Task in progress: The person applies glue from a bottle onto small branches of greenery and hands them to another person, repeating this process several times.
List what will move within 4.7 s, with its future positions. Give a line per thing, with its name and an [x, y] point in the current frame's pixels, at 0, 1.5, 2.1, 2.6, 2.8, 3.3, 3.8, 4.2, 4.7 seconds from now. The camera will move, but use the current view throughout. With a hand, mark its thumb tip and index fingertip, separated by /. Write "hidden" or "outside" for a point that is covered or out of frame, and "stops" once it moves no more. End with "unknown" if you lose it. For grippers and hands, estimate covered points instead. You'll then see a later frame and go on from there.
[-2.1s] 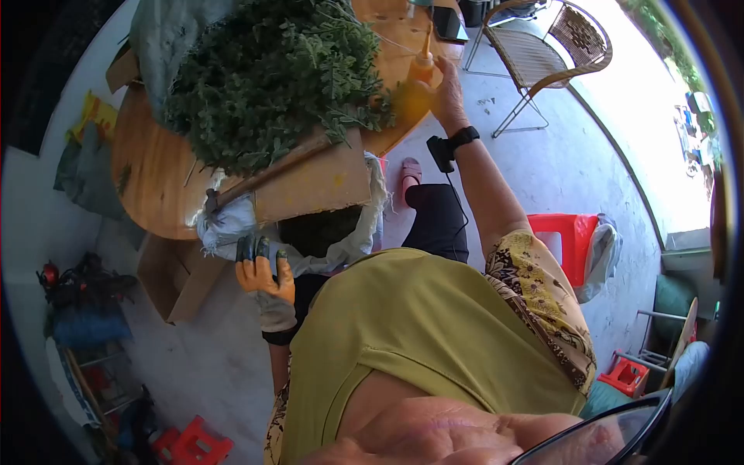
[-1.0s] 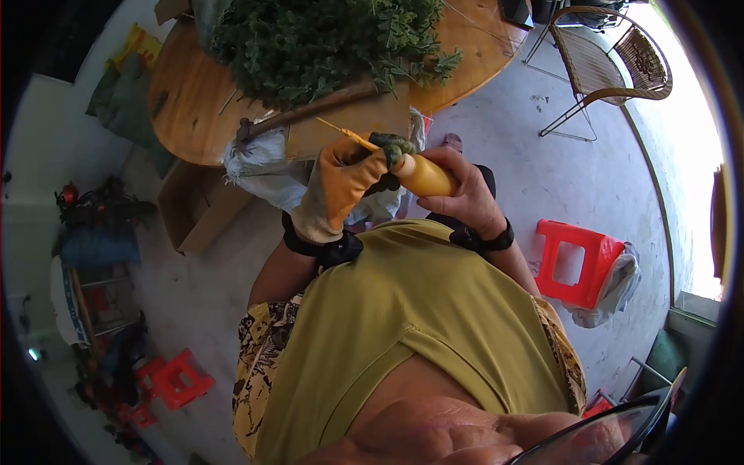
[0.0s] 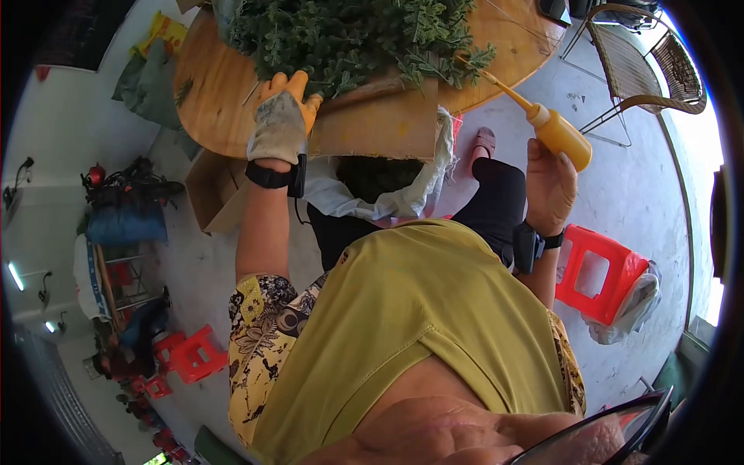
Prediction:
yellow squeeze glue bottle: [558, 135] [485, 144] [483, 147] [490, 146] [493, 146] [499, 149] [478, 151] [485, 150] [500, 146]
small green fir sprig: hidden [379, 197] [386, 199] [383, 203] [383, 205] [387, 205] [388, 204] [390, 203] [361, 203]
left hand: [312, 95]/[303, 76] [375, 173]/[383, 178] [378, 176]/[386, 179] [379, 182]/[389, 183] [379, 183]/[389, 185] [382, 181]/[391, 181] [384, 181]/[395, 180] [380, 182]/[391, 181] [354, 191]/[351, 197]
right hand: [566, 156]/[567, 128] [503, 139]/[476, 123] [493, 142]/[466, 136] [493, 141]/[482, 129] [498, 140]/[487, 130] [509, 142]/[491, 132] [481, 147]/[471, 137] [489, 143]/[470, 137] [509, 144]/[492, 127]

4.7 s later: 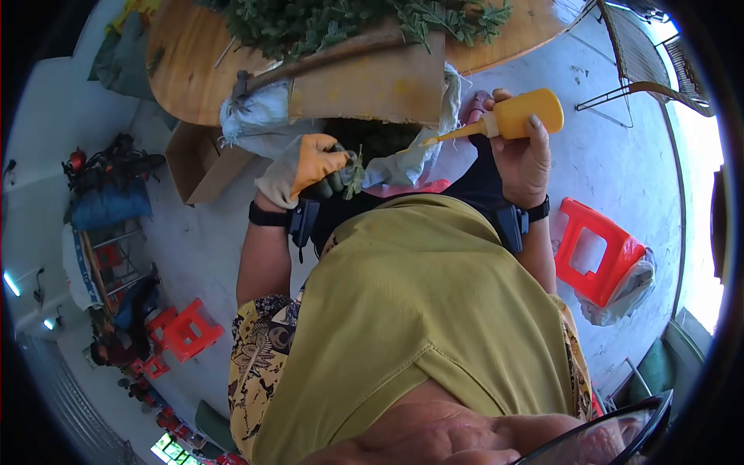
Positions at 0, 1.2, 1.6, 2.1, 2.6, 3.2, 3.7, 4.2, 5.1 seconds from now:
yellow squeeze glue bottle: [521, 116] [530, 110] [546, 88] [514, 80] [512, 83] [516, 90] [530, 98] [516, 98] [536, 109]
small green fir sprig: hidden [289, 46] [329, 105] [344, 121] [340, 121] [330, 123] [345, 131] [356, 133] [341, 150]
left hand: [342, 160]/[339, 167] [285, 60]/[297, 58] [320, 110]/[331, 99] [334, 128]/[339, 110] [331, 123]/[347, 111] [325, 124]/[339, 112] [331, 132]/[346, 118] [349, 135]/[355, 118] [322, 150]/[327, 143]
right hand: [532, 116]/[511, 93] [541, 110]/[521, 91] [570, 93]/[532, 61] [529, 79]/[497, 52] [522, 82]/[494, 59] [526, 86]/[500, 63] [545, 98]/[508, 69] [526, 95]/[492, 71] [542, 107]/[515, 83]

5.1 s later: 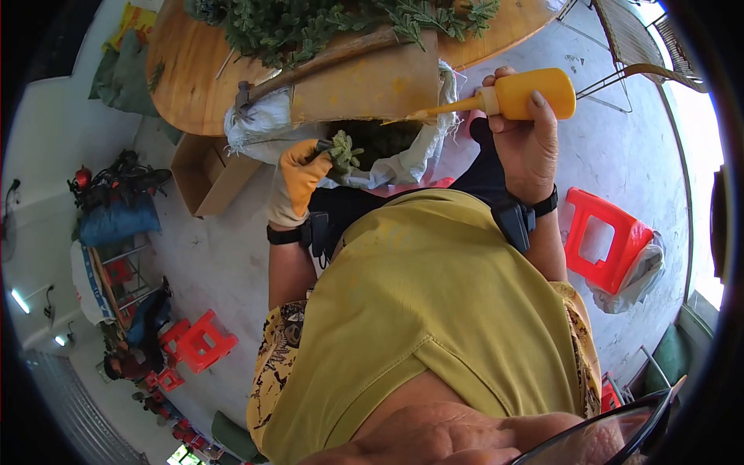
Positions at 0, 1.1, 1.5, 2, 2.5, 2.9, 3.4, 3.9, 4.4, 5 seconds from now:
yellow squeeze glue bottle: [528, 95] [532, 93] [537, 89] [518, 90] [503, 87] [503, 88] [506, 89] stops
small green fir sprig: hidden [268, 42] [334, 127] [350, 146] [356, 145] [356, 145] [361, 143] [360, 142] [366, 139] [371, 141]
left hand: [324, 151]/[329, 145] [258, 61]/[267, 52] [303, 115]/[312, 96] [327, 139]/[332, 108] [342, 136]/[343, 113] [344, 134]/[345, 115] [352, 138]/[351, 113] [340, 132]/[349, 113] [336, 129]/[341, 119] [342, 134]/[347, 126]
right hand: [534, 93]/[505, 72] [539, 90]/[513, 75] [555, 87]/[518, 63] [538, 87]/[487, 66] [514, 85]/[478, 67] [511, 85]/[479, 68] [515, 86]/[483, 68] [515, 89]/[485, 73] stops

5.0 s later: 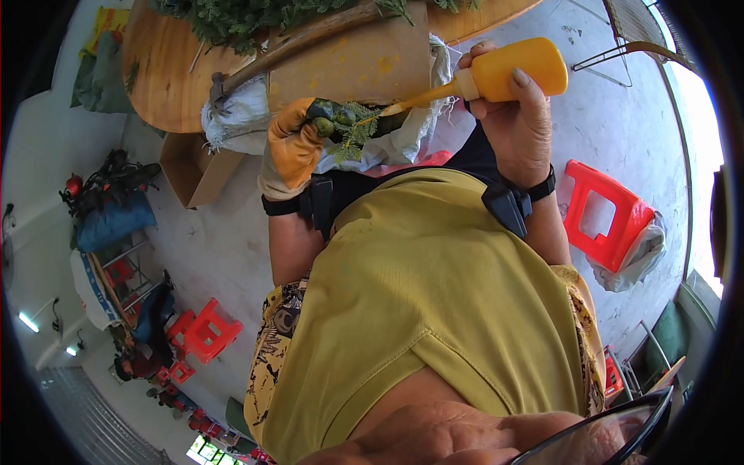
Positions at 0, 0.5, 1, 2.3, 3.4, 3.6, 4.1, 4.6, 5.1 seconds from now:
yellow squeeze glue bottle: [511, 72] [516, 73] [527, 74] [541, 57] [524, 68] [528, 70] [530, 73] [529, 71] [510, 75]
small green fir sprig: [355, 130] [353, 131] [333, 132] hidden hidden hidden hidden hidden hidden
small green fir sprig: hidden hidden hidden [301, 104] [343, 134] [341, 133] [348, 137] stops
left hand: [321, 125]/[326, 114] [324, 130]/[317, 107] [294, 130]/[303, 118] [284, 108]/[285, 83] [323, 126]/[332, 107] [323, 120]/[329, 106] [325, 119]/[336, 108] [324, 122]/[332, 111] [338, 121]/[346, 110]
right hand: [519, 72]/[487, 52] [517, 70]/[495, 50] [535, 73]/[508, 54] [562, 56]/[519, 30] [540, 63]/[488, 43] [545, 68]/[496, 46] [545, 68]/[501, 46] [541, 67]/[503, 45] [529, 70]/[474, 51]

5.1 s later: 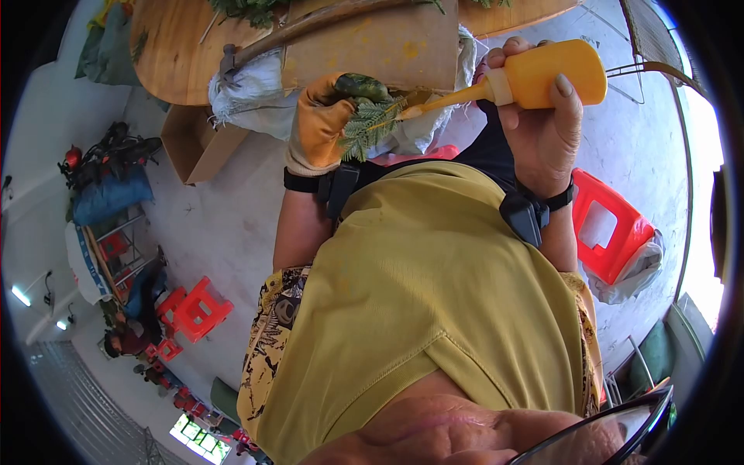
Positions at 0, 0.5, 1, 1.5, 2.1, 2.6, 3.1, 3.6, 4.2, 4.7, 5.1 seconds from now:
yellow squeeze glue bottle: [545, 77] [528, 76] [542, 76] [557, 74] [573, 70] [574, 71] [574, 70] [567, 67] [579, 73] [572, 74] [570, 73]
small green fir sprig: [370, 124] [371, 124] [376, 121] [354, 134] hidden hidden hidden hidden hidden hidden hidden
small green fir sprig: hidden hidden hidden hidden hidden hidden [317, 6] [344, 88] [317, 16] [349, 53] [355, 48]
left hand: [358, 102]/[368, 91] [364, 98]/[373, 91] [362, 100]/[371, 91] [337, 119]/[346, 114] outside outside [296, 11]/[295, 2] [317, 74]/[307, 60] [314, 27]/[301, 33] [330, 74]/[293, 69] [323, 72]/[307, 69]
right hand: [565, 74]/[511, 47] [542, 75]/[497, 49] [554, 73]/[515, 46] [574, 75]/[538, 51] [584, 74]/[564, 45] [584, 73]/[567, 47] [585, 72]/[564, 45] [588, 74]/[550, 37] [598, 77]/[574, 45] [591, 76]/[564, 46] [587, 74]/[562, 45]

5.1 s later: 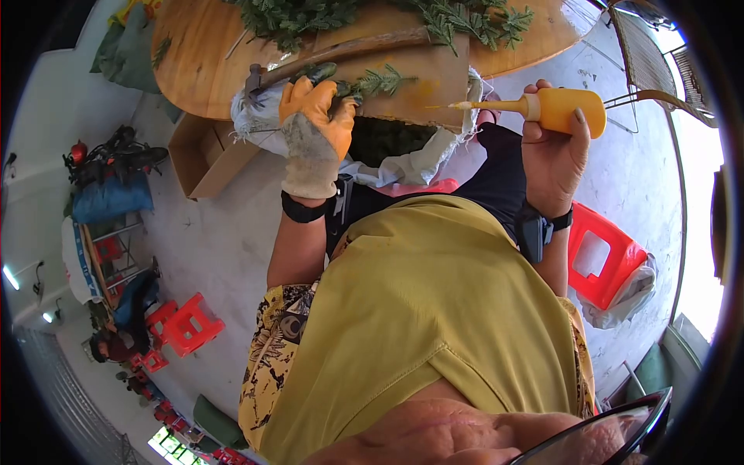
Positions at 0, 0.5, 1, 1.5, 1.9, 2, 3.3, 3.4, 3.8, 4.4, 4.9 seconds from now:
yellow squeeze glue bottle: [564, 110] [542, 81] [513, 64] [514, 59] [525, 61] [527, 62] [530, 69] [530, 69] [534, 75] [546, 85] [569, 99]
small green fir sprig: [379, 83] [395, 91] [386, 92] [387, 91] [386, 91] [387, 91] [402, 96] [402, 96] [401, 97] [403, 100] [384, 137]
left hand: [348, 102]/[334, 98] [366, 114]/[350, 112] [359, 111]/[346, 107] [363, 110]/[343, 112] [359, 108]/[343, 112] [358, 107]/[342, 112] [368, 117]/[352, 117] [367, 118]/[353, 117] [376, 110]/[351, 115] [367, 122]/[357, 116] [340, 148]/[332, 135]
right hand: [578, 111]/[558, 86] [552, 79]/[526, 56] [516, 61]/[498, 45] [516, 57]/[497, 41] [527, 57]/[510, 44] [529, 57]/[513, 45] [536, 67]/[509, 49] [536, 68]/[509, 49] [538, 71]/[517, 53] [549, 83]/[532, 65] [574, 96]/[553, 75]

